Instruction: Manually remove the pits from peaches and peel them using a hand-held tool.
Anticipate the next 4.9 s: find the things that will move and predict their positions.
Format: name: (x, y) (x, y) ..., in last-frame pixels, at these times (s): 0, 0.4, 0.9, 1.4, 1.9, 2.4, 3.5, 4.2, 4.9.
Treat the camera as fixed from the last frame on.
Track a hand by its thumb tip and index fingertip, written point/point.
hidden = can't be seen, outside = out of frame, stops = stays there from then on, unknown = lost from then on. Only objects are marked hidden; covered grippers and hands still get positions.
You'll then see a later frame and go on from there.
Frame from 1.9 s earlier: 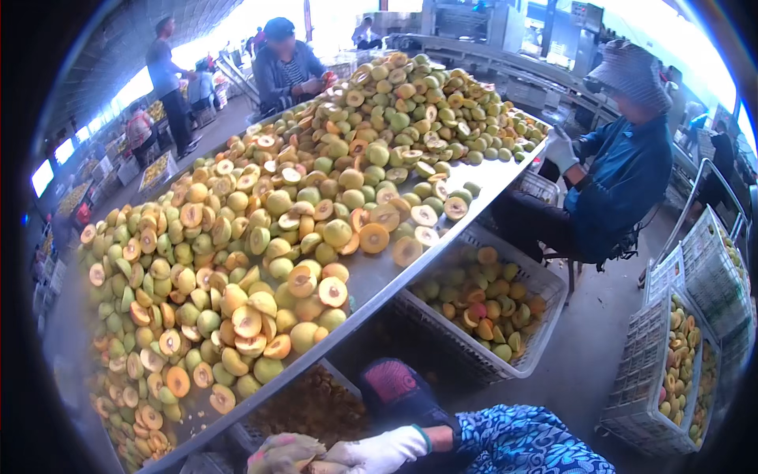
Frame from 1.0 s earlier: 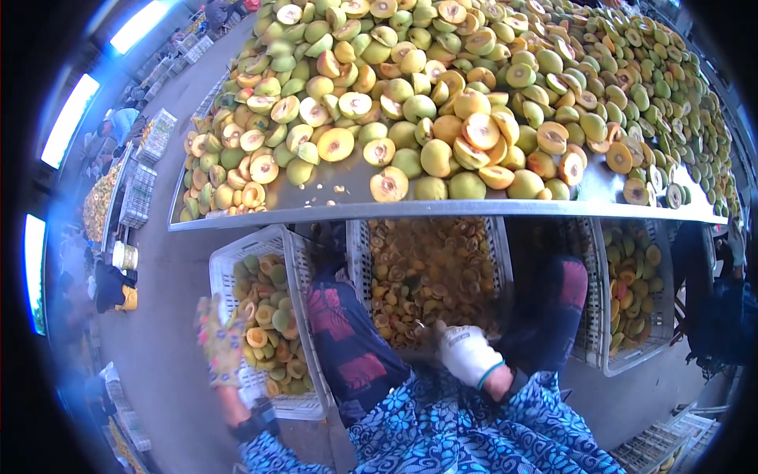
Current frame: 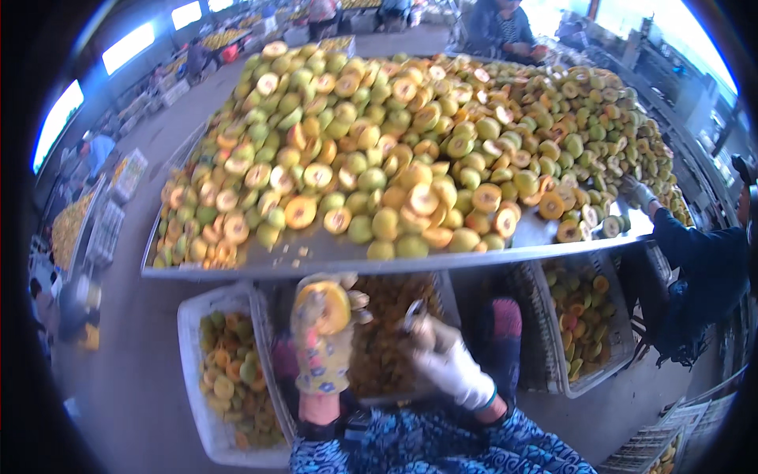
metal pitting tool with wooden handle: (417, 321) (373, 346) (428, 318) (405, 334) (409, 343) (404, 350) (392, 354) (383, 370) (359, 355)
yellow peach half: (326, 306) (365, 342) (375, 321) (400, 323) (412, 323) (408, 322) (246, 370) hidden hidden
yellow peach half: (300, 212) (300, 212) (300, 212) (300, 212) (300, 212) (300, 212) (300, 212) (305, 214) (340, 335)
left hand: (312, 294)/(328, 279) (342, 328)/(371, 309) (349, 297)/(376, 284) (365, 302)/(400, 301) (387, 295)/(412, 307) (403, 297)/(413, 316) (246, 367)/(246, 352) (314, 219)/(308, 207) (304, 333)/(336, 309)
right hand: (406, 348)/(403, 333) (377, 361)/(378, 318) (414, 349)/(413, 333) (398, 359)/(402, 344) (405, 361)/(394, 355) (397, 373)/(399, 385) (393, 370)/(402, 364) (389, 386)/(398, 375) (354, 376)/(363, 367)

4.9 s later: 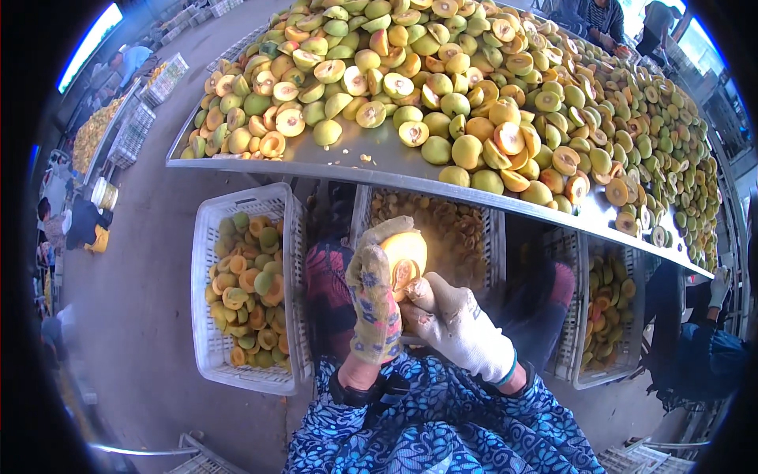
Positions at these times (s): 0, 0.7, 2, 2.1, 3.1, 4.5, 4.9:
metal pitting tool with wooden handle: (413, 286) (431, 307) (415, 324) (412, 324) (485, 280) (452, 266) (438, 275)
yellow peach half: (403, 257) (438, 276) hidden hidden hidden hidden hidden
yellow-green peach half: (371, 114) (371, 114) (371, 114) (371, 114) (458, 246) (439, 250) (412, 266)
left hand: (366, 247)/(402, 226) (440, 253)/(445, 261) (313, 153)/(317, 116) (328, 144)/(331, 111) (453, 215)/(463, 196) (446, 237)/(454, 215) (384, 225)/(423, 236)
right hand: (403, 308)/(413, 300) (424, 325)/(428, 335) (417, 336)/(428, 323) (417, 337)/(423, 323) (471, 304)/(479, 297) (448, 294)/(436, 286) (441, 293)/(448, 286)

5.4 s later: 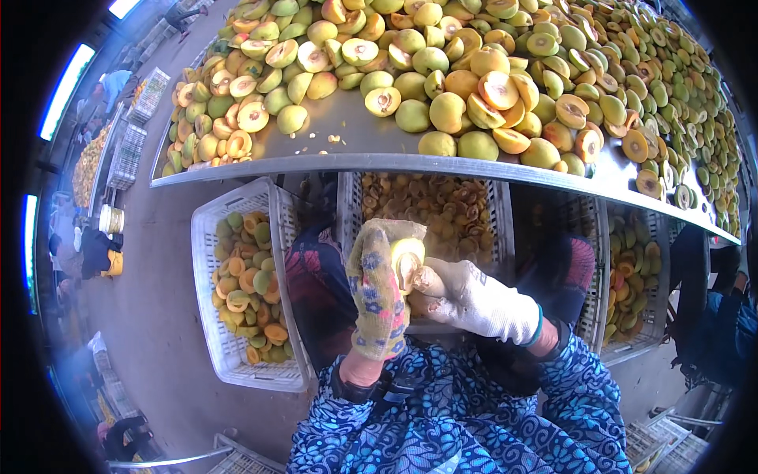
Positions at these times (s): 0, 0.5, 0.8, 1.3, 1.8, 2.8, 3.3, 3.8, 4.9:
metal pitting tool with wooden handle: (420, 278) (420, 293) (422, 284) (409, 300) (405, 303) (407, 324) (440, 288) (385, 292) (369, 292)
yellow-green peach half: (406, 263) (409, 265) (402, 270) (391, 285) (352, 300) hidden hidden hidden hidden
yellow peach half: (383, 101) (383, 101) (383, 101) (383, 101) (383, 101) (376, 107) (318, 155) (346, 292) (332, 288)
left hand: (387, 236)/(409, 231) (401, 266)/(413, 236) (397, 248)/(431, 254) (406, 254)/(418, 254) (365, 241)/(412, 277) (376, 116)/(371, 87) (317, 125)/(328, 117) (298, 256)/(365, 247) (288, 259)/(335, 242)
right hand: (417, 301)/(417, 290) (424, 320)/(405, 317) (423, 319)/(414, 331) (406, 328)/(405, 328) (408, 331)/(420, 338) (416, 334)/(419, 324) (433, 315)/(438, 305) (369, 323)/(372, 304) (364, 324)/(366, 305)

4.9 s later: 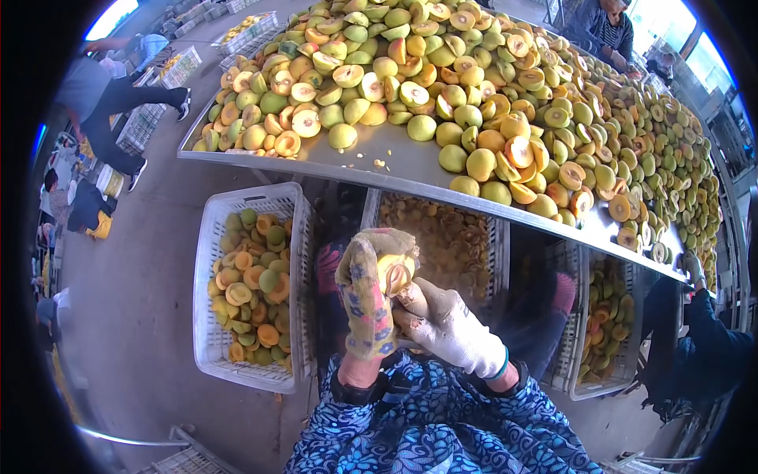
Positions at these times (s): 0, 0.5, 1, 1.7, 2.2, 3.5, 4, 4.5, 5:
metal pitting tool with wooden handle: (406, 290) (405, 287) (406, 267) (429, 262) (445, 273) hidden hidden hidden (449, 326)
yellow peach half: (394, 273) (402, 267) (416, 248) (443, 243) (455, 252) hidden hidden hidden (456, 300)
left hand: (355, 245)/(391, 241) (376, 247)/(396, 247) (393, 223)/(404, 238) (415, 209)/(430, 227) (436, 233)/(441, 235) (541, 274)/(518, 286) (512, 243)/(497, 276) (496, 285)/(492, 285) (479, 279)/(462, 310)
right hand: (399, 316)/(400, 302) (398, 308)/(389, 296) (400, 284)/(395, 274) (420, 277)/(411, 263) (433, 296)/(416, 274) (505, 321)/(485, 331) (505, 318)/(485, 334) (483, 329)/(467, 346) (448, 347)/(439, 351)

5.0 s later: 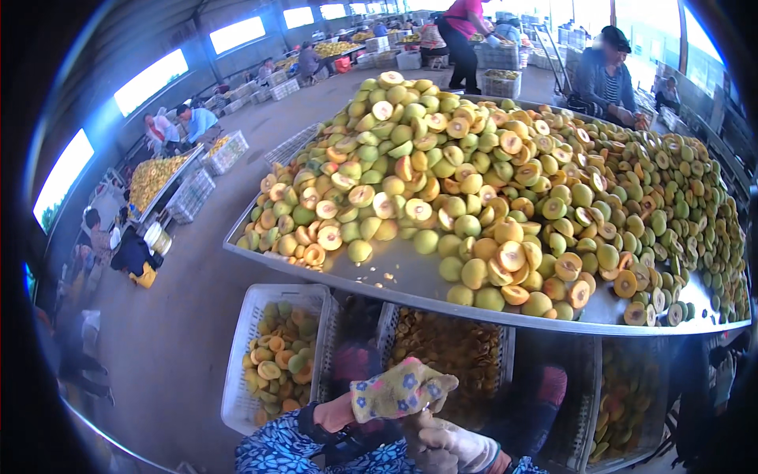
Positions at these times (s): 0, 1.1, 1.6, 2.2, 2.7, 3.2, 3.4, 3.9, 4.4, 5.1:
metal pitting tool with wooden handle: (424, 418) (422, 399) (594, 253) (489, 234) (510, 127) (490, 166) (501, 183) (557, 207) (447, 399) (487, 379)
yellow peach half: (426, 399) (338, 350) hidden hidden hidden hidden hidden hidden hidden hidden
orange peach half: hidden hidden hidden hidden (444, 291) (444, 291) (444, 291) (444, 291) (395, 285) (450, 390)
left hand: (451, 383)/(440, 407) (341, 342)/(350, 332) (308, 261)/(312, 234) (443, 242)/(440, 224) (424, 131)/(415, 123) (451, 185)/(440, 182) (459, 201)/(449, 196) (454, 288)/(454, 251) (432, 305)/(433, 282) (424, 382)/(459, 365)
right hand: (422, 435)/(414, 437) (426, 412)/(435, 408) (586, 263)/(590, 257) (495, 245)/(498, 232) (505, 131)/(513, 129) (491, 173)/(493, 169) (499, 195)/(501, 194) (548, 225)/(551, 219) (448, 412)/(450, 399) (462, 394)/(453, 379)

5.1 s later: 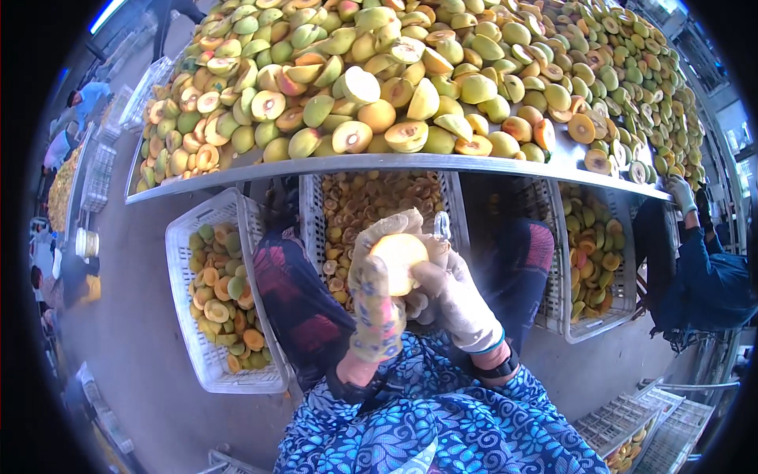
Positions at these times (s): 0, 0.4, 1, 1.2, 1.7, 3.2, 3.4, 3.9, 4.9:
metal pitting tool with wooden handle: (441, 237) (435, 229) (442, 234) (434, 260) (395, 289) (360, 252) (371, 247) (392, 238) (365, 275)
orange peach half: (398, 262) (391, 251) (380, 277) (359, 269) (375, 282) (345, 237) (364, 235) (383, 225) (354, 259)
left hand: (358, 259)/(401, 225) (393, 242)/(392, 222) (360, 253)/(371, 242) (331, 249)/(360, 231) (356, 268)/(374, 248) (344, 226)/(356, 222) (362, 211)/(372, 223) (352, 203)/(385, 196) (377, 232)/(375, 259)
right hand: (414, 263)/(398, 246) (413, 249)/(401, 242) (419, 260)/(413, 259) (416, 289)/(418, 282) (384, 311)/(397, 299) (361, 268)/(356, 256) (364, 258)/(363, 257) (385, 259)/(381, 266) (360, 292)/(366, 310)

